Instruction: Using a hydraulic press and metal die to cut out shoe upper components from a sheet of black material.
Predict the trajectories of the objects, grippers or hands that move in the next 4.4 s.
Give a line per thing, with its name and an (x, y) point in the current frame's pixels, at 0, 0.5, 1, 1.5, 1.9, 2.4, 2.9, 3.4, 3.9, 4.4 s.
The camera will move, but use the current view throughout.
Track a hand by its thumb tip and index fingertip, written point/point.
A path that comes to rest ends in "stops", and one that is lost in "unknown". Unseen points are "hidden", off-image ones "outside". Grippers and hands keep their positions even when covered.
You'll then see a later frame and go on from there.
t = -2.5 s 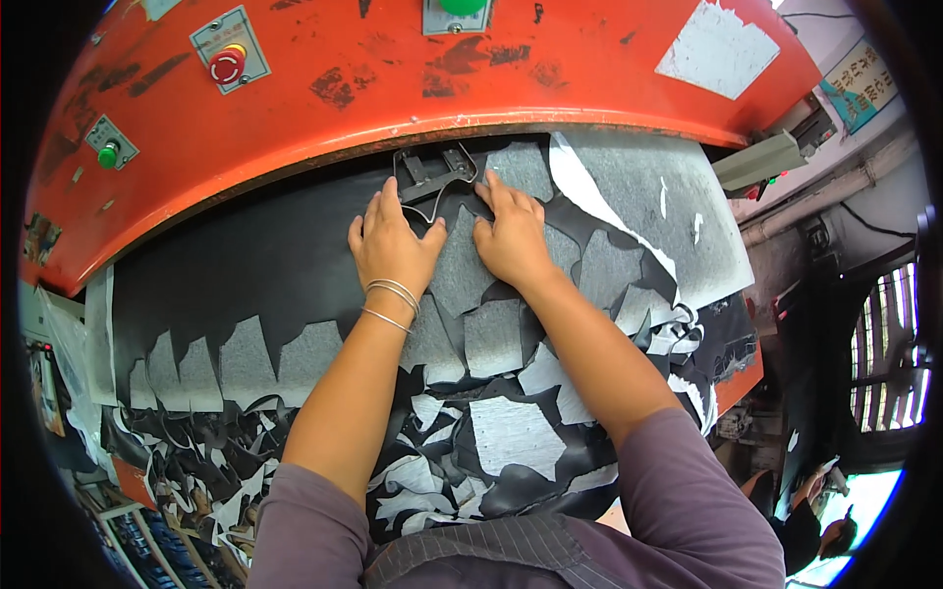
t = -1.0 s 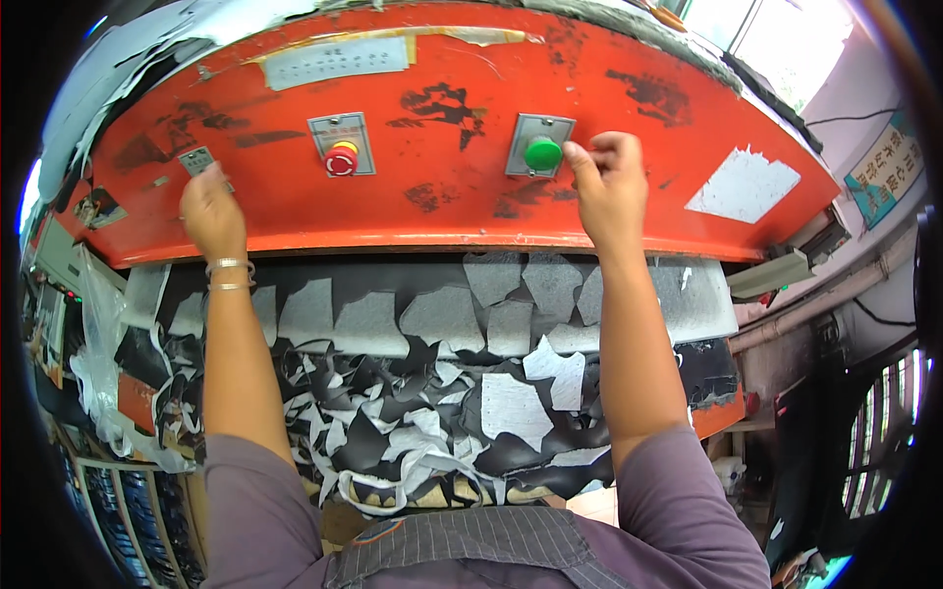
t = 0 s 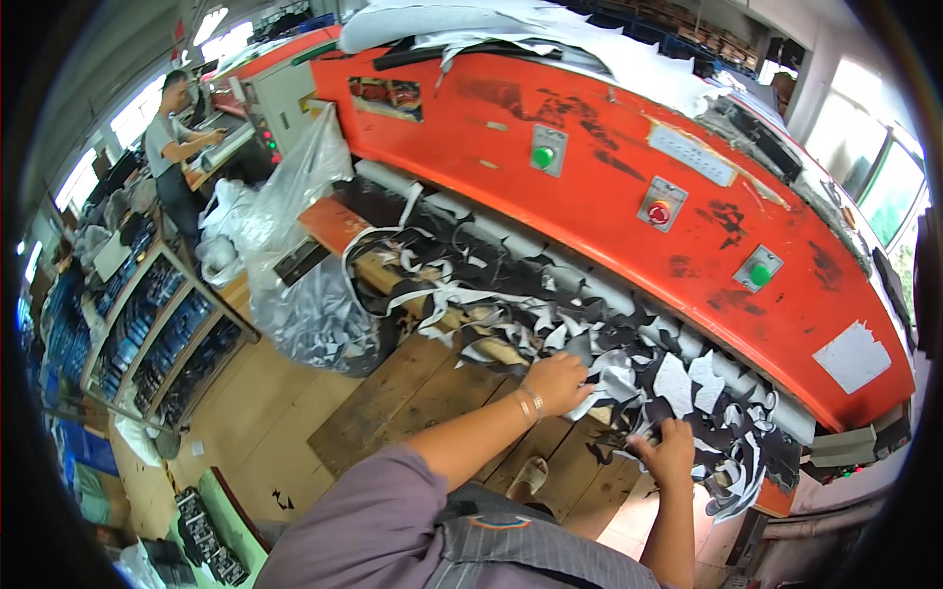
metal cutting die: hidden hidden (703, 249) (683, 286) (696, 324) (673, 319) (658, 246) (657, 231) (651, 235) (664, 230)
large black material sheet: (538, 272) (576, 229) (591, 206) stops
sliding press table with gray cutting pad: (553, 309) (573, 301) (574, 311) stops
cut shoe piece, white backing: hidden hidden hidden hidden hidden (638, 348) (607, 331) (605, 323) stops
left hand: (591, 390)/(579, 383) (586, 397)/(574, 391) (674, 335)/(669, 340) (665, 295)/(693, 315) (684, 358)/(690, 322) (632, 330)/(634, 324) (590, 322)/(589, 290) (620, 269)/(618, 238) (609, 256)/(607, 244) (615, 275)/(617, 244)
right hand: (631, 441)/(662, 435) (666, 412)/(677, 416) (692, 283)/(700, 284) (690, 363)/(683, 353) (700, 367)/(679, 361) (643, 345)/(631, 340) (653, 263)/(656, 254) (655, 269)/(675, 251) (641, 270)/(667, 240) (646, 274)/(673, 245)

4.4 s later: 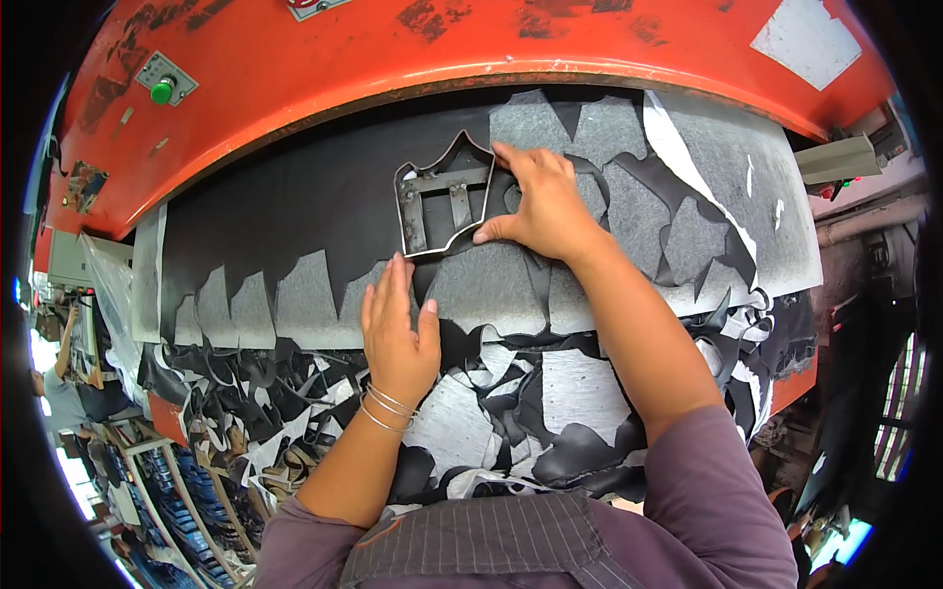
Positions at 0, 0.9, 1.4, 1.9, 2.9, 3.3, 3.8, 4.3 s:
metal cutting die: (445, 196) (457, 194) (438, 248) (452, 233) (474, 211) (462, 329) (459, 210) (443, 153)
black cut shoe piece: hidden hidden hidden hidden hidden (467, 323) (473, 416) (453, 420)
left hand: (426, 305)/(393, 256) (438, 319)/(388, 268) (235, 263)/(241, 249) (245, 388)/(259, 399) (401, 402)/(417, 379) (488, 374)/(472, 280) (449, 452)/(450, 398) (432, 206)/(390, 156)
right hand: (483, 242)/(501, 146) (498, 241)/(523, 134) (667, 100)/(716, 58) (603, 359)/(635, 330) (440, 255)/(483, 233) (519, 379)/(501, 344) (500, 263)/(505, 225) (490, 175)/(482, 128)

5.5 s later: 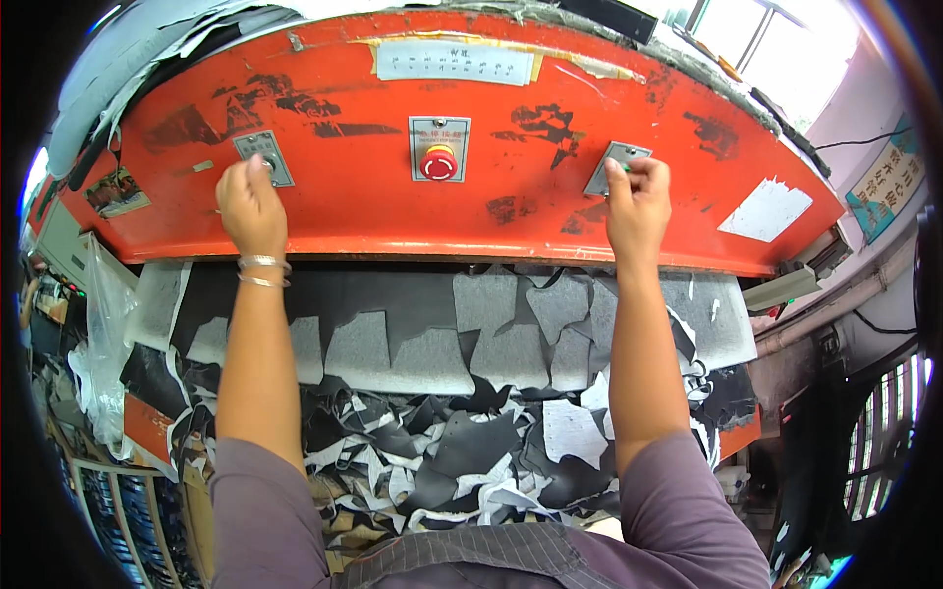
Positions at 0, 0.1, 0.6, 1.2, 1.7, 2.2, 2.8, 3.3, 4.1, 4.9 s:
metal cutting die: hidden hidden hidden (479, 250) (515, 359) (447, 437) (426, 300) (417, 288) (419, 292) hidden
large black material sheet: (376, 289) (376, 289) (374, 303) (342, 274) stops
black cut shoe piece: hidden hidden hidden hidden (481, 357) (432, 473) (362, 470) stops
left hand: (261, 157)/(263, 170) (246, 164)/(248, 185) (427, 518)/(422, 509) (402, 477)/(400, 463) (484, 410)/(457, 338) (403, 400)/(449, 403) (385, 379)/(355, 334) (412, 344)/(374, 275) (411, 351)/(376, 276) (225, 237)/(227, 259)
right hand: (611, 166)/(628, 168) (619, 178)/(634, 185) (480, 533)/(504, 503) (493, 277)/(485, 267) (515, 373)/(513, 357) (437, 431)/(441, 423) (429, 259)/(444, 254) (443, 332)/(469, 284) (442, 336)/(468, 289) (689, 194)/(746, 183)

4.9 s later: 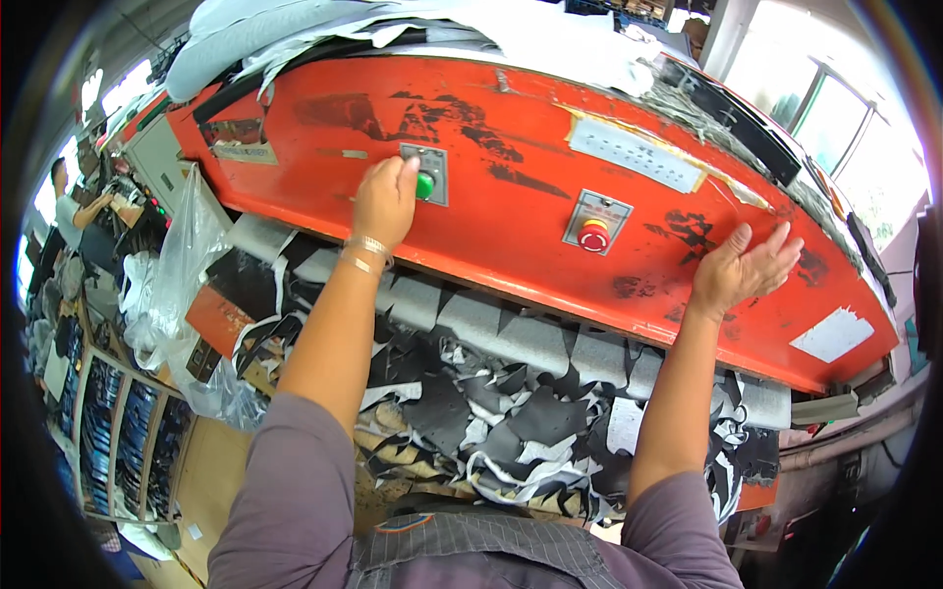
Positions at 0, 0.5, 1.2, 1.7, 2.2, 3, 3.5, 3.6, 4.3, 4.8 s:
metal cutting die: hidden hidden hidden (515, 457) (552, 328) (567, 244) (564, 242) (563, 243) hidden hidden
large black material sheet: (469, 241) (469, 241) (469, 241) (469, 241) (469, 241) (469, 241) (469, 241) (469, 241) (469, 241) (440, 298)
sliding press table with gray cutting pad: (494, 342) (510, 337) (514, 363) stops
left hand: (415, 168)/(405, 186) (487, 468)/(477, 462) (503, 506)/(500, 492) (494, 506)/(484, 437) (459, 425)/(445, 417) (546, 275)/(532, 236) (550, 268)/(536, 231) (549, 267)/(535, 230) (498, 188)/(493, 196) (458, 459)/(444, 458)
right hand: (750, 232)/(789, 231) (529, 503)/(553, 478) (546, 368)/(584, 352) (516, 509)/(518, 469) (545, 361)/(552, 348) (575, 272)/(596, 254) (582, 266)/(601, 251) (581, 265)/(601, 251) (746, 241)/(767, 239) (504, 502)/(514, 471)

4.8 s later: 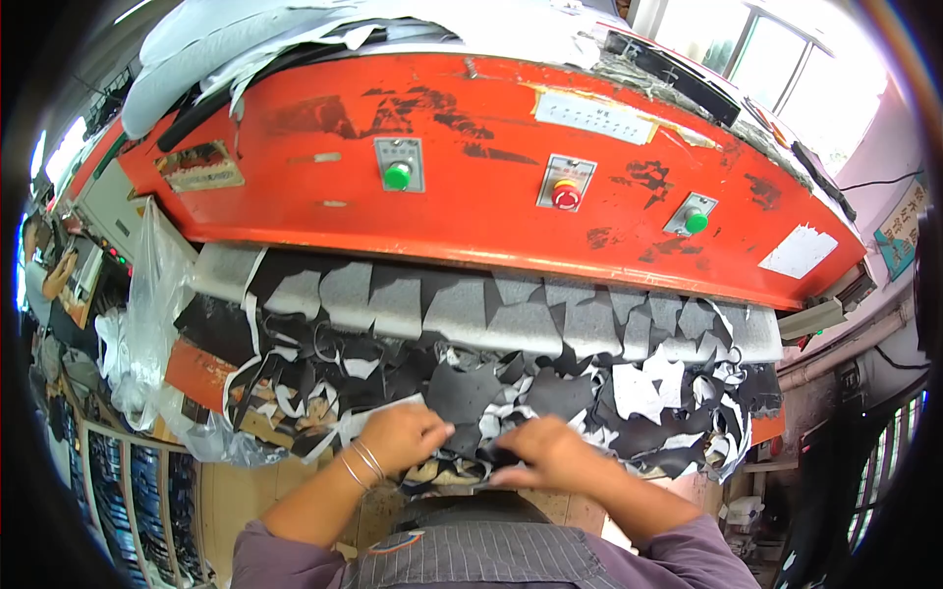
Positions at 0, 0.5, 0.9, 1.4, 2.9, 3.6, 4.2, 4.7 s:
metal cutting die: hidden hidden (517, 215) (463, 300) (466, 234) (464, 230) (470, 234) hidden
large black material sheet: (405, 275) (400, 261) (353, 213) stops
sliding press table with gray cutting pad: (486, 336) (485, 329) (468, 346) stops
cut shoe piece, white backing: hidden hidden hidden (467, 330) (405, 409) stops
left hand: (452, 429)/(437, 431) (446, 460)/(438, 460) (460, 358)/(465, 358) (425, 276)/(477, 278) (449, 275)/(429, 222) (447, 266)/(433, 220) (448, 267)/(434, 220) (394, 168)/(383, 181)
right hand: (507, 465)/(511, 431) (482, 488)/(488, 466) (490, 230)/(505, 227) (497, 350)/(490, 335) (483, 265)/(509, 210) (481, 257)/(502, 208) (484, 257)/(509, 213) (733, 177)/(769, 186)

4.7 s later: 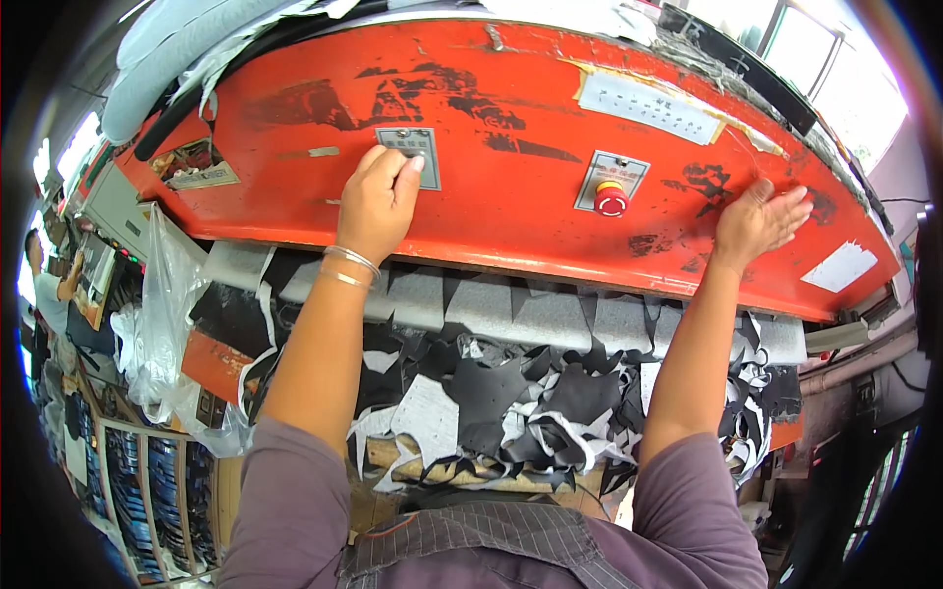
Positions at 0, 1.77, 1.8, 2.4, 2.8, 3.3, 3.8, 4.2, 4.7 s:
metal cutting die: hidden (468, 313) (468, 315) (472, 213) (467, 194) (477, 189) (478, 197) hidden hidden
black cut shoe piece: hidden (499, 307) (494, 315) (471, 401) (472, 391) stops
left hand: (406, 167)/(394, 182) (449, 347)/(448, 283) (450, 352)/(450, 286) (431, 360)/(424, 352) (451, 232)/(434, 198) (462, 218)/(446, 182) (463, 219)/(447, 183) (431, 138)/(420, 150) (352, 424)/(339, 426)
right hand: (769, 186)/(803, 195) (477, 305)/(463, 301) (468, 313)/(458, 311) (473, 245)/(481, 226) (474, 213)/(483, 187) (500, 207)/(519, 187) (499, 212)/(528, 195) (719, 138)/(751, 150) (601, 281)/(615, 264)

